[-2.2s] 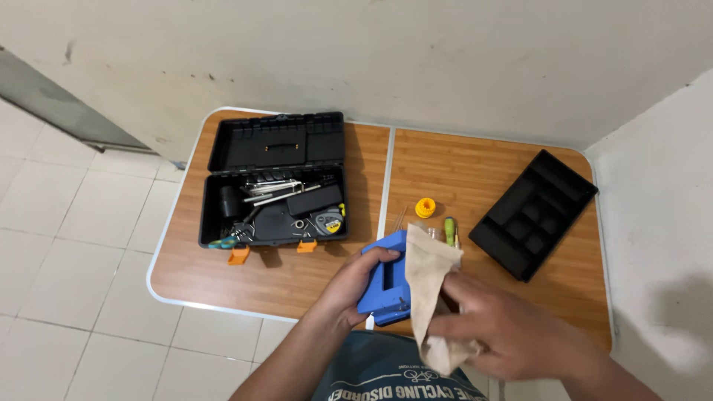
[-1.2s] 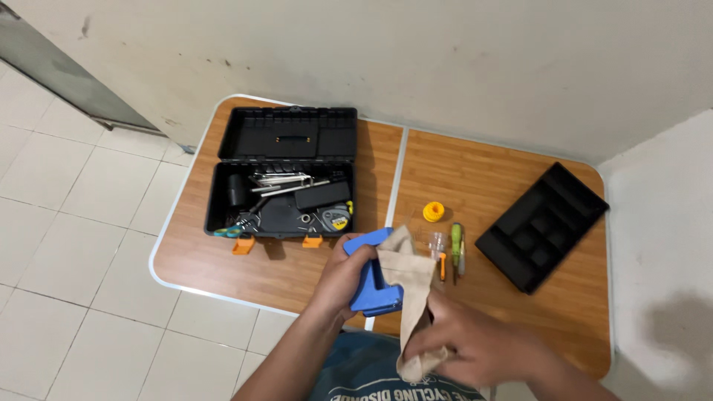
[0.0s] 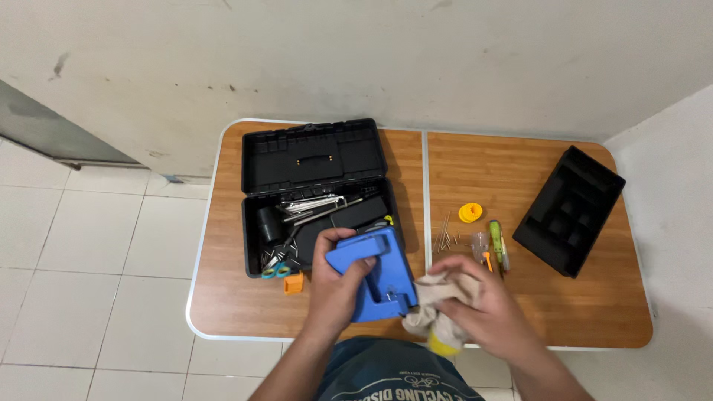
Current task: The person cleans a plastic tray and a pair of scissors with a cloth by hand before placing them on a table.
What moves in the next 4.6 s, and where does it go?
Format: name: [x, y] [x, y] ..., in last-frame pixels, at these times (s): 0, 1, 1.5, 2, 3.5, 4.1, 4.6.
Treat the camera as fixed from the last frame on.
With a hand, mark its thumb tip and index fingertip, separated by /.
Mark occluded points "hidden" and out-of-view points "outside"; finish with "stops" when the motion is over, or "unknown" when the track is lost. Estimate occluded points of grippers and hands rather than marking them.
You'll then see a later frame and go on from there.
blue plastic tray-like hole punch: [374, 274] [355, 250] [471, 238] [508, 163] [465, 166] stops
beige cloth with yellow patch: [443, 306] [414, 322] [492, 268] [529, 198] [535, 185] [543, 280] [466, 354]
blue-handled scissors: [281, 264] [281, 264] [281, 264] [281, 264] [281, 264] [286, 269] [314, 244]
left hand: [370, 258]/[353, 235] [346, 236]/[339, 221] [439, 258]/[432, 252] [410, 310]/[412, 326] [355, 360]/[352, 364] [300, 273]/[277, 244] [297, 238]/[312, 233]
right hand: [439, 307]/[430, 281] [422, 316]/[411, 300] [487, 247]/[484, 238] [512, 163]/[514, 174] [492, 172]/[504, 178] [553, 279]/[556, 287] [460, 317]/[467, 329]

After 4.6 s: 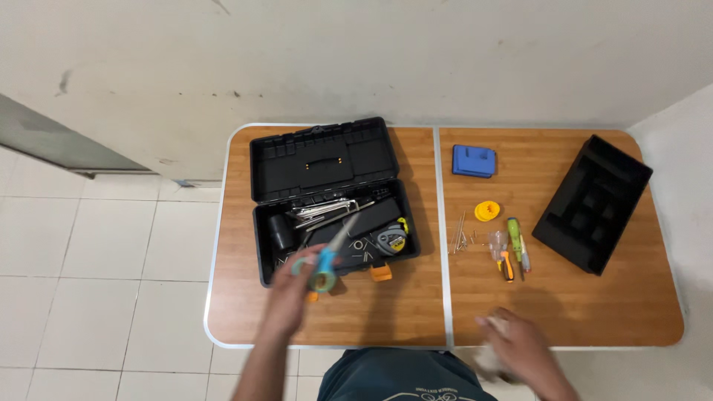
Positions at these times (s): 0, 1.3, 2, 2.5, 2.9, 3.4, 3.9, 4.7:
beige cloth with yellow patch: [488, 356] [523, 268] [599, 234] [483, 273] [612, 224] [480, 269] [505, 277] [491, 268]
blue-handled scissors: [329, 255] [491, 290] [474, 305] [484, 302] [465, 302] [482, 270] [449, 276] [468, 289]
left hand: [311, 256]/[326, 249] [525, 309]/[516, 309] [508, 328]/[499, 330] [520, 325]/[502, 326] [493, 321]/[476, 325] [526, 341]/[512, 293] [471, 295]/[465, 301] [512, 314]/[484, 306]
right hand: [480, 320]/[488, 331] [556, 278]/[542, 247] [615, 224]/[608, 215] [508, 297]/[493, 290] [617, 229]/[609, 219] [508, 269]/[493, 271] [521, 257]/[502, 257] [491, 275]/[480, 274]

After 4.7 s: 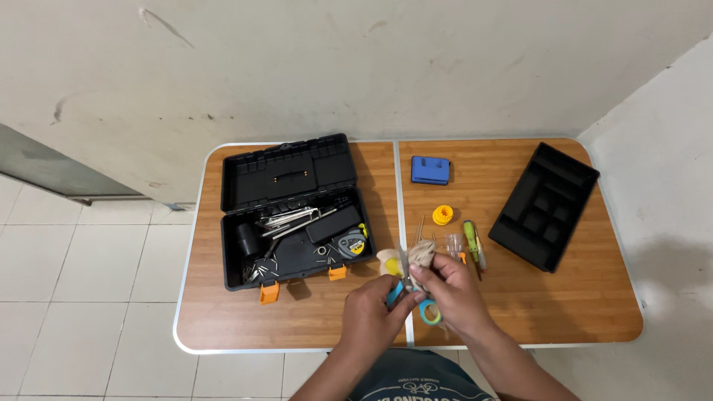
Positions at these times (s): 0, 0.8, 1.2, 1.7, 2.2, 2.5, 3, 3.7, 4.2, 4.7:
beige cloth with yellow patch: [417, 261] [437, 264] [431, 270] [426, 270] [430, 264] [426, 268] [429, 264] [437, 271] [438, 289] [417, 300]
blue-handled scissors: [409, 286] [406, 281] [416, 287] [410, 288] [410, 285] [410, 288] [408, 287] [411, 295] [398, 301] [400, 315]
left hand: [423, 298]/[402, 293] [420, 292]/[396, 298] [431, 305]/[400, 302] [427, 301]/[396, 298] [428, 299]/[396, 302] [428, 301]/[400, 296] [427, 303]/[396, 301] [426, 313]/[395, 309] [404, 327]/[376, 307] [403, 341]/[386, 310]
right hand: [416, 267]/[408, 267] [466, 256]/[444, 249] [435, 265]/[425, 263] [434, 267]/[425, 262] [439, 268]/[430, 261] [435, 272]/[425, 263] [433, 271]/[424, 262] [444, 265]/[435, 254] [448, 291]/[437, 285] [425, 319]/[418, 316]

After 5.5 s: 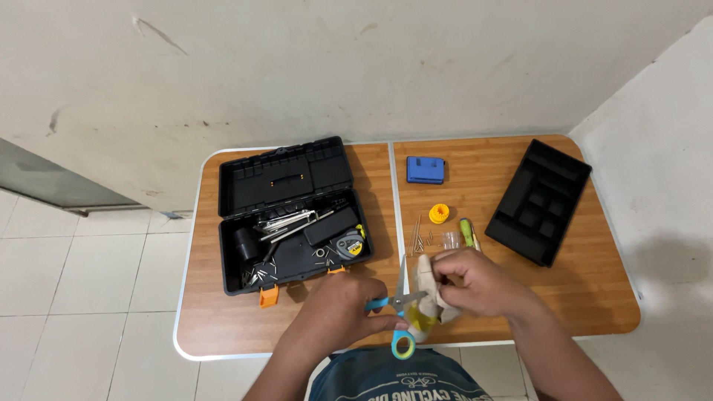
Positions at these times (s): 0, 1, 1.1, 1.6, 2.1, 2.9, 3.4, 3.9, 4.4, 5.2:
beige cloth with yellow patch: [428, 295] [425, 264] [427, 261] [488, 233] [411, 255] [409, 252] [414, 251] [447, 239] [468, 240] [500, 249]
blue-handled scissors: [399, 302] [405, 282] [403, 280] [384, 262] [401, 271] [398, 267] [403, 267] [428, 254] [464, 259] [513, 272]
left hand: [404, 332]/[370, 313] [421, 300]/[383, 294] [419, 300]/[379, 296] [398, 278]/[373, 275] [409, 283]/[396, 271] [405, 282]/[389, 273] [409, 281]/[396, 272] [441, 269]/[415, 264] [471, 273]/[457, 263] [522, 287]/[501, 282]
right hand: [440, 296]/[432, 294] [423, 272]/[413, 265] [432, 266]/[421, 257] [515, 226]/[505, 216] [409, 266]/[407, 264] [405, 265]/[399, 263] [411, 264]/[402, 261] [455, 240]/[439, 239] [464, 250]/[455, 246] [504, 248]/[491, 244]

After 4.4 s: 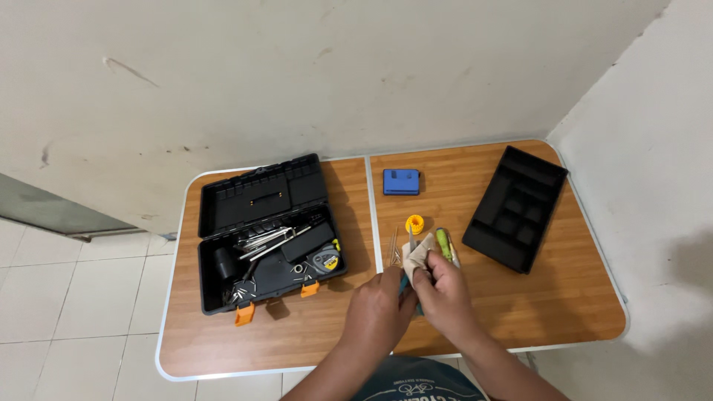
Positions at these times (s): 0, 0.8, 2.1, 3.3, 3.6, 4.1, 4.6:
beige cloth with yellow patch: [418, 258] [450, 265] [364, 257] [323, 294] [346, 286] [318, 287] [307, 292]
blue-handled scissors: [408, 278] [453, 289] [304, 306] [287, 316] [286, 320] [279, 316] [271, 321]
left hand: [414, 292]/[401, 282] [463, 304]/[442, 300] [314, 321]/[301, 327] [296, 331]/[281, 324] [293, 336]/[273, 337] [285, 330]/[271, 329] [280, 333]/[257, 338]
right hand: [413, 268]/[406, 264] [454, 265]/[442, 261] [376, 253]/[364, 243] [320, 301]/[314, 301] [357, 274]/[352, 272] [312, 301]/[307, 296] [302, 304]/[299, 302]

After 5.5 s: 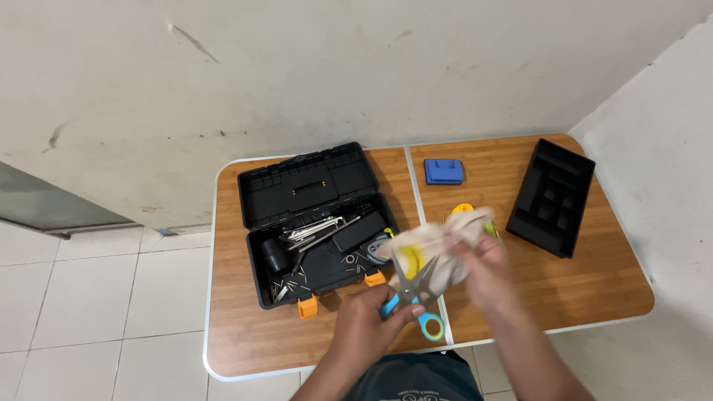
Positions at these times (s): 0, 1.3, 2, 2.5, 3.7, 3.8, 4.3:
beige cloth with yellow patch: [438, 250] [543, 230] [510, 268] [526, 296] [553, 242] stops
blue-handled scissors: [408, 294] [447, 244] [482, 257] [400, 252] [519, 268] [513, 268] [504, 258]
left hand: [418, 312]/[391, 316] [442, 235]/[448, 249] [484, 249]/[483, 261] [396, 245]/[403, 254] [522, 272]/[518, 270] [523, 276]/[512, 275] [510, 264]/[502, 270]
right hand: [445, 243]/[442, 239] [564, 214]/[550, 206] [504, 270]/[494, 268] [531, 268]/[520, 275] [544, 240]/[532, 242] [543, 241]/[532, 245] [561, 227]/[542, 219]

